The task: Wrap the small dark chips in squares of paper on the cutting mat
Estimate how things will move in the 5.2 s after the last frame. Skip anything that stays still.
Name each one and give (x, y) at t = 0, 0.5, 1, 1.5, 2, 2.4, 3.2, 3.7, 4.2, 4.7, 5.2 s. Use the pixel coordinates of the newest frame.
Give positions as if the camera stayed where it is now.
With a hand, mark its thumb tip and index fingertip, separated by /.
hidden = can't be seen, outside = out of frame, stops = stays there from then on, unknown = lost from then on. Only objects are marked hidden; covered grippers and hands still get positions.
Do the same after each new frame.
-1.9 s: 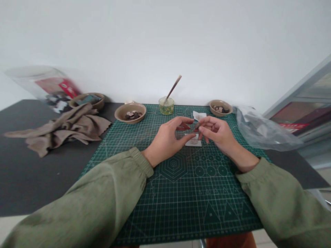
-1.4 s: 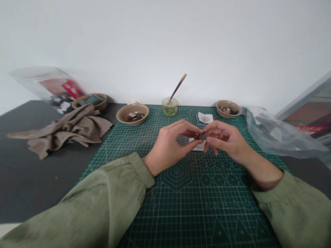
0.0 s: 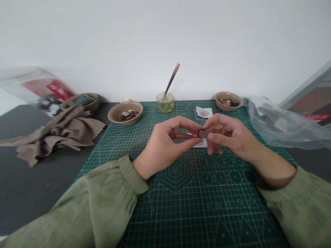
small dark round chip: (203, 134) (203, 134) (202, 133) (199, 129) (199, 130) (200, 130) (198, 139) (198, 138) (197, 138) (200, 140) (197, 140)
stained white paper square: (200, 143) (200, 143) (200, 143) (200, 143) (200, 143) (200, 143) (194, 143) (195, 142) (193, 141) (194, 142) (191, 140)
left hand: (203, 141)/(199, 131) (203, 142)/(199, 131) (203, 141)/(199, 131) (201, 136)/(195, 129) (202, 137)/(197, 130) (198, 141)/(196, 128) (193, 144)/(196, 138) (194, 145)/(196, 137) (194, 145)/(195, 138) stops
right hand: (206, 138)/(204, 130) (206, 138)/(203, 130) (208, 137)/(203, 129) (211, 122)/(207, 118) (202, 137)/(200, 128) (202, 136)/(202, 129) (200, 142)/(199, 138) (198, 142)/(198, 137) (199, 142)/(199, 138) stops

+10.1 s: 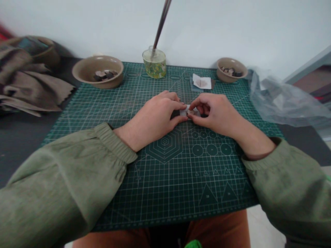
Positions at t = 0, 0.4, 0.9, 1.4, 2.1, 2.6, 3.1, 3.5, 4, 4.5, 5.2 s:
small dark round chip: (190, 112) (194, 113) (193, 109) (207, 90) (209, 87) (205, 90) (194, 106) (197, 107) stops
stained white paper square: (187, 112) (189, 112) (189, 111) (192, 113) (187, 121) (184, 115) stops
left hand: (188, 117)/(188, 112) (188, 117)/(188, 111) (188, 118)/(189, 110) (186, 110)/(185, 106) (183, 115)/(184, 117) (193, 111)/(193, 84) (192, 111)/(195, 102) (194, 111)/(197, 102) (193, 119)/(199, 102) stops
right hand: (193, 116)/(193, 112) (194, 116)/(194, 112) (194, 115)/(194, 111) (205, 94)/(206, 93) (207, 91)/(209, 90) (205, 92)/(204, 92) (196, 112)/(196, 104) (197, 116)/(197, 105) (201, 114)/(200, 104) stops

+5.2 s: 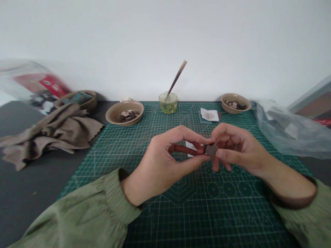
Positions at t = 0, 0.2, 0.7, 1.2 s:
small dark round chip: (211, 149) (210, 149) (209, 137) (202, 146)
left hand: (208, 160)/(210, 145) (208, 158)/(209, 145) (201, 158)/(202, 138) (197, 155)/(199, 146)
right hand: (214, 155)/(211, 145) (214, 155)/(210, 144) (214, 142)/(211, 132) (201, 150)/(203, 144)

